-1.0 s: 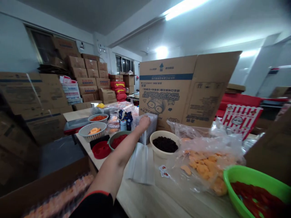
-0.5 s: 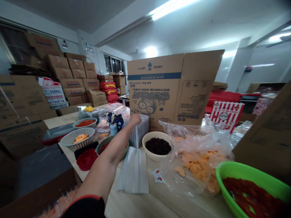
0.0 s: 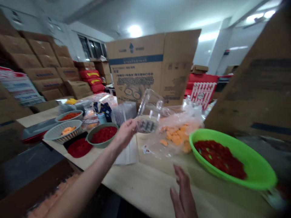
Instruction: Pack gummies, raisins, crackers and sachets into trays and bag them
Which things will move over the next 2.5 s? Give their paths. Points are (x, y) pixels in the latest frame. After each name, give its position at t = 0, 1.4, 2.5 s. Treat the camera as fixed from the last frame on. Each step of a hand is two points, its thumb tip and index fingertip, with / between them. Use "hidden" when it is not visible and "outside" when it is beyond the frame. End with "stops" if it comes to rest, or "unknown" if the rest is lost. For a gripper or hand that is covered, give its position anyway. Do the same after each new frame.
clear plastic tray: (150, 111) (190, 207) (172, 195)
clear plastic tray: (151, 111) (192, 208) (203, 198)
left hand: (141, 120)/(138, 127) (189, 207)/(188, 201) (163, 179)/(157, 176)
right hand: (169, 185)/(174, 166) (187, 217)/(187, 183) (200, 200)/(204, 176)

